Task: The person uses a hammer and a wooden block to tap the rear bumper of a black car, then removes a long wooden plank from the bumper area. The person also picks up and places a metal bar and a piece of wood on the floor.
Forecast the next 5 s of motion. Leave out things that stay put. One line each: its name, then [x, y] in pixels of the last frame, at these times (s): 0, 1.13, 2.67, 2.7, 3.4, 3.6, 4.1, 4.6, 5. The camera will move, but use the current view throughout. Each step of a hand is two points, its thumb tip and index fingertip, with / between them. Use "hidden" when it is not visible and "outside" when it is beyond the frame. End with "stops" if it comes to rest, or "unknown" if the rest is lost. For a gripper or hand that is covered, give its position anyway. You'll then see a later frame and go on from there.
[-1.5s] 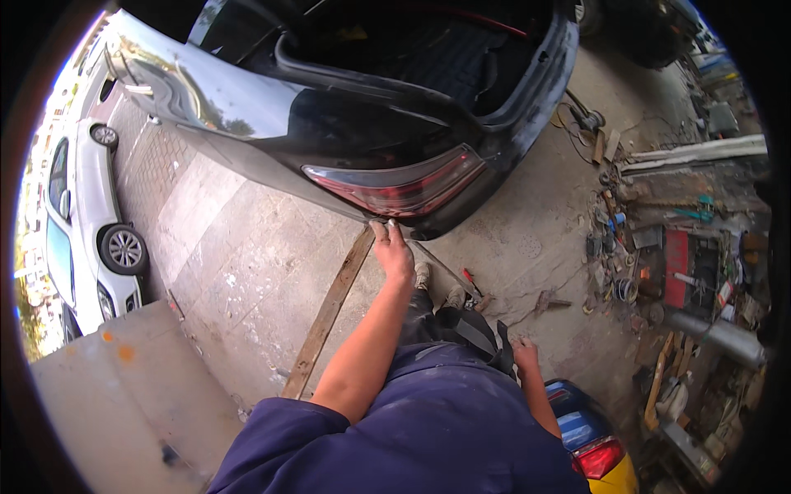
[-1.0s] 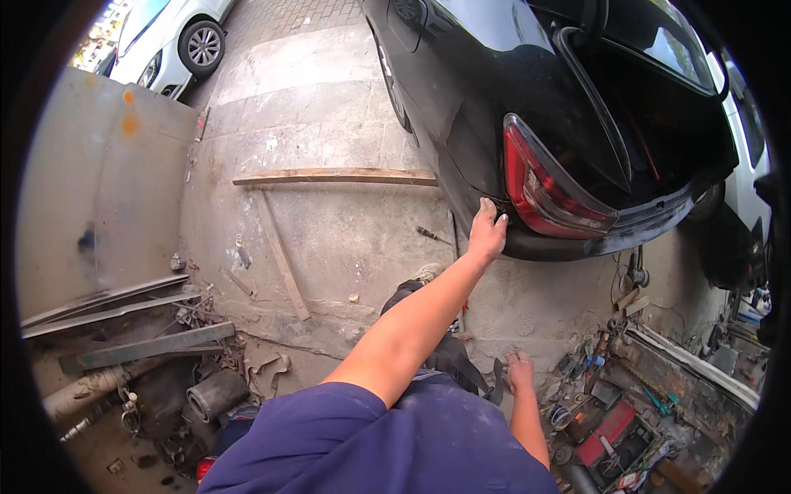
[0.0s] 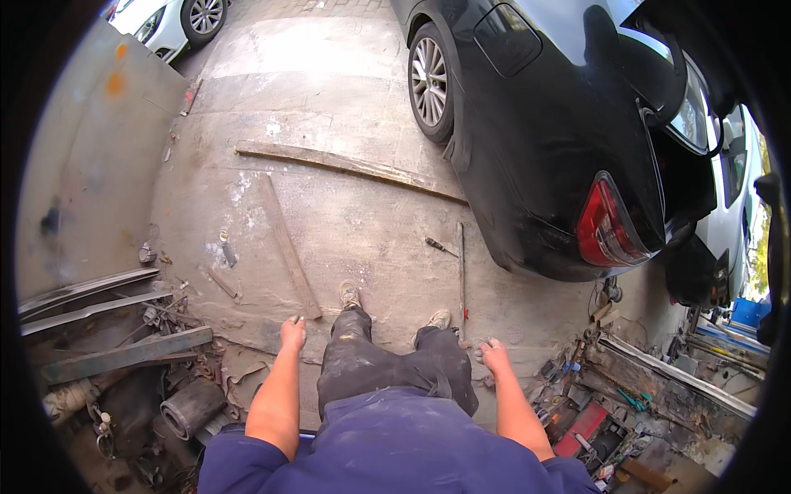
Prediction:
long pale wooden plank: [355, 167] [355, 167] [350, 259] [354, 263] [435, 324] [446, 329] [405, 290] [427, 285] [437, 278]
left hand: [302, 318]/[298, 316] [276, 241]/[275, 232] [276, 239]/[281, 218] [278, 240]/[284, 217] [339, 272]/[343, 248] [312, 273]/[314, 250] [269, 310]/[268, 291] [314, 318]/[305, 300] [338, 312]/[330, 287]
right hand: [480, 344]/[478, 339] [401, 233]/[401, 240] [334, 245]/[341, 260] [336, 247]/[343, 263] [367, 281]/[382, 282] [413, 325]/[457, 305] [458, 286]/[445, 280] [464, 275]/[457, 278] [458, 271]/[451, 274]

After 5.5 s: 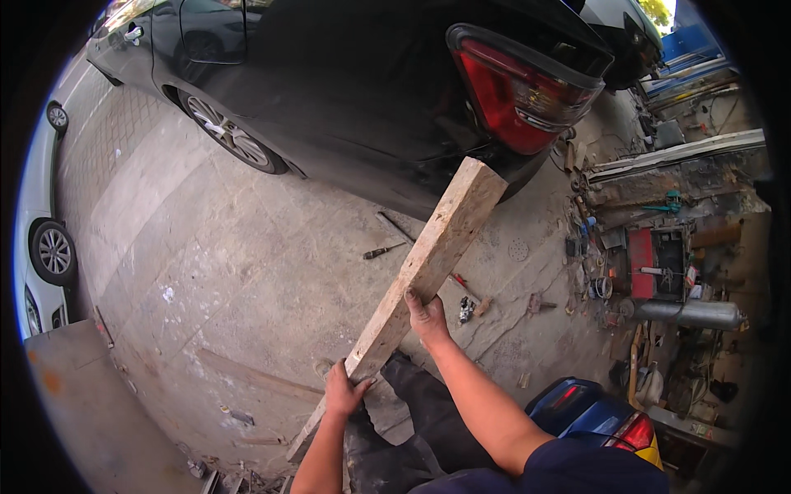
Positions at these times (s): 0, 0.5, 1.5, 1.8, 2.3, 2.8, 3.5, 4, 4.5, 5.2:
long pale wooden plank: [402, 303] [401, 306] [395, 297] [392, 295] [393, 296] [398, 288] [395, 290] [396, 287] [348, 365] [337, 377]
left hand: [369, 382]/[343, 359] [372, 378]/[349, 354] [368, 378]/[346, 360] [365, 379]/[344, 362] [363, 382]/[343, 364] [390, 329]/[365, 317] [391, 326]/[364, 320] [389, 326]/[363, 319] [402, 313]/[371, 305] [355, 400]/[318, 399]
right hand: [408, 292]/[408, 282] [416, 280]/[413, 278] [405, 280]/[408, 271] [431, 230]/[438, 226] [431, 222]/[433, 224] [428, 223]/[433, 225] [430, 223]/[433, 223] [428, 225]/[433, 226] [448, 205]/[455, 212] [440, 196]/[448, 195]

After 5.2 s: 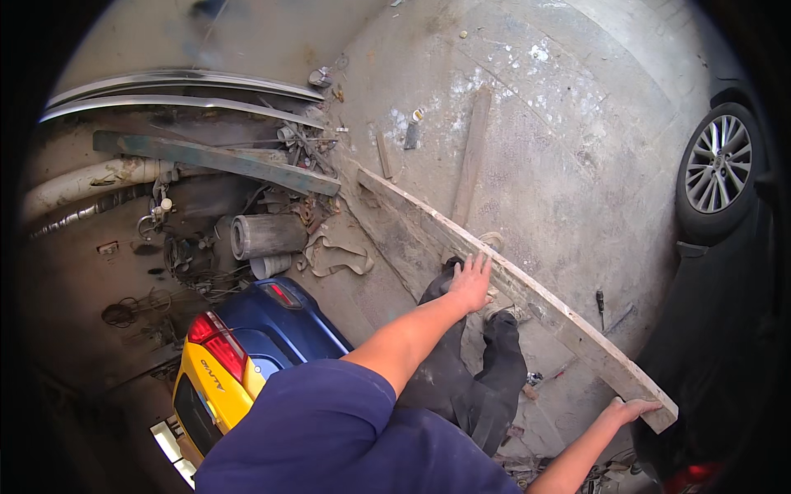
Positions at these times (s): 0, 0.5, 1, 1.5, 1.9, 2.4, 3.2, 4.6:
long pale wooden plank: [519, 287] [511, 312] [520, 336] [518, 332] [517, 342] [511, 337] [558, 383] [502, 339]
left hand: [488, 299]/[486, 257] [510, 317]/[523, 302] [535, 357]/[544, 343] [531, 352]/[543, 337] [532, 365]/[542, 350] [504, 348]/[518, 334] [496, 347]/[512, 327] [485, 337]/[505, 319]
right hand: [663, 403]/[654, 396] [649, 444]/[640, 440] unknown

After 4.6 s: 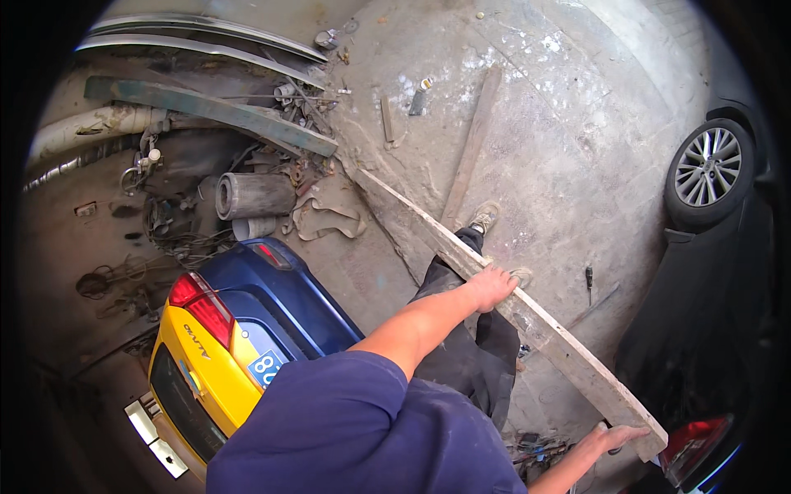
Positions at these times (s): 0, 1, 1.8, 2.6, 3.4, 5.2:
long pale wooden plank: [509, 300] [509, 282] [496, 262] [268, 117] [312, 134] [200, 122]
teal painted beam: [216, 110] [216, 110] [216, 110] [211, 111] [225, 118] [281, 126]
left hand: [491, 299]/[510, 282] [479, 286]/[502, 265] [476, 255]/[483, 181] [234, 123]/[242, 108] [246, 130]/[259, 117] [299, 156]/[300, 127]
right hand: [652, 429]/[646, 422] [650, 422]/[642, 422] [640, 361]/[658, 345] outside/[675, 459] outside outside/[583, 480]

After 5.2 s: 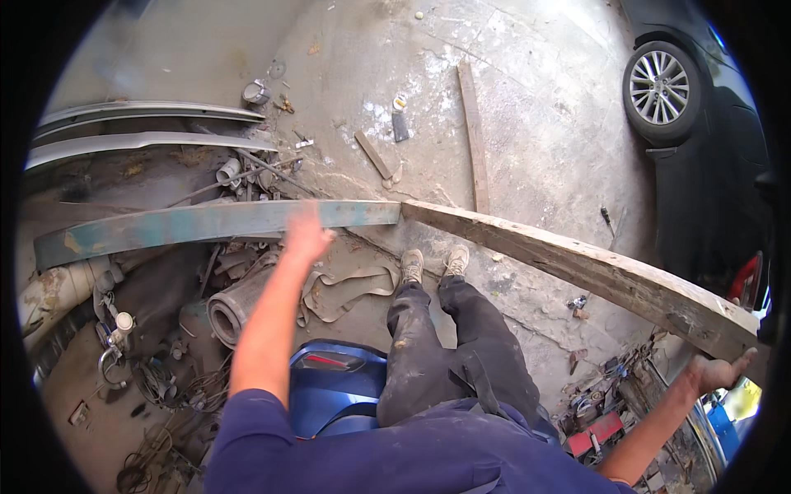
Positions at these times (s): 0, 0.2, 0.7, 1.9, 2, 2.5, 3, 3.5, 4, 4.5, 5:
long pale wooden plank: [569, 262] [614, 287] [672, 283] [687, 256] [682, 247] [534, 222] stops
teal painted beam: [222, 221] [222, 221] [222, 221] [222, 221] [222, 221] [222, 221] [222, 221] [159, 225] [178, 224] [172, 233] [161, 221]
left hand: [330, 234]/[311, 199] [502, 284]/[498, 230] [539, 264]/[552, 224] [561, 266]/[558, 237] [551, 269]/[541, 243] [409, 295]/[390, 289] [199, 265]/[201, 265] [88, 249]/[102, 243] [76, 255]/[88, 252] [68, 273]/[80, 270] [60, 261]/[69, 265]
right hand: [753, 346]/[749, 324] [749, 359]/[743, 324] [727, 312]/[721, 292] [695, 271]/[683, 264] [696, 270]/[683, 261] [635, 273]/[628, 275] [516, 217]/[513, 219] [317, 199]/[336, 213] [283, 188]/[310, 219] [277, 200]/[304, 224] [248, 190]/[271, 213]

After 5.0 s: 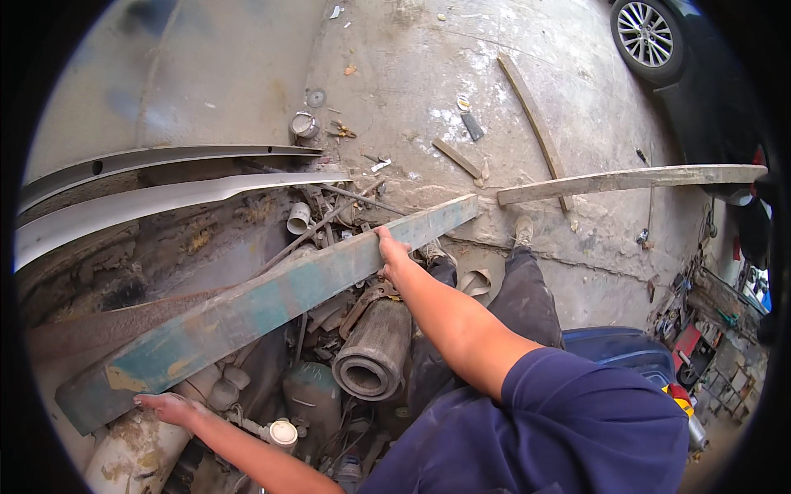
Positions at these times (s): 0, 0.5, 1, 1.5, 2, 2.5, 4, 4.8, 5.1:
long pale wooden plank: [633, 178] [633, 178] [633, 178] [663, 173] [670, 172] [686, 165] [711, 159] [668, 209] [668, 209]
teal painted beam: [284, 293] [295, 288] [357, 258] stops
left hand: [134, 397]/[146, 394] [148, 387]/[154, 379] [216, 357]/[227, 368] [452, 369]/[436, 375] [494, 342]/[479, 346] [512, 354]/[497, 359] [580, 272]/[565, 270] [384, 322]/[377, 320] [201, 360]/[210, 350]
right hand: [376, 225]/[399, 245] [494, 226]/[497, 232] [660, 210]/[654, 221] [675, 167]/[672, 182] [677, 174]/[673, 183] [679, 166]/[675, 174] [649, 160]/[646, 168] [624, 200]/[617, 205] [560, 197]/[553, 195]

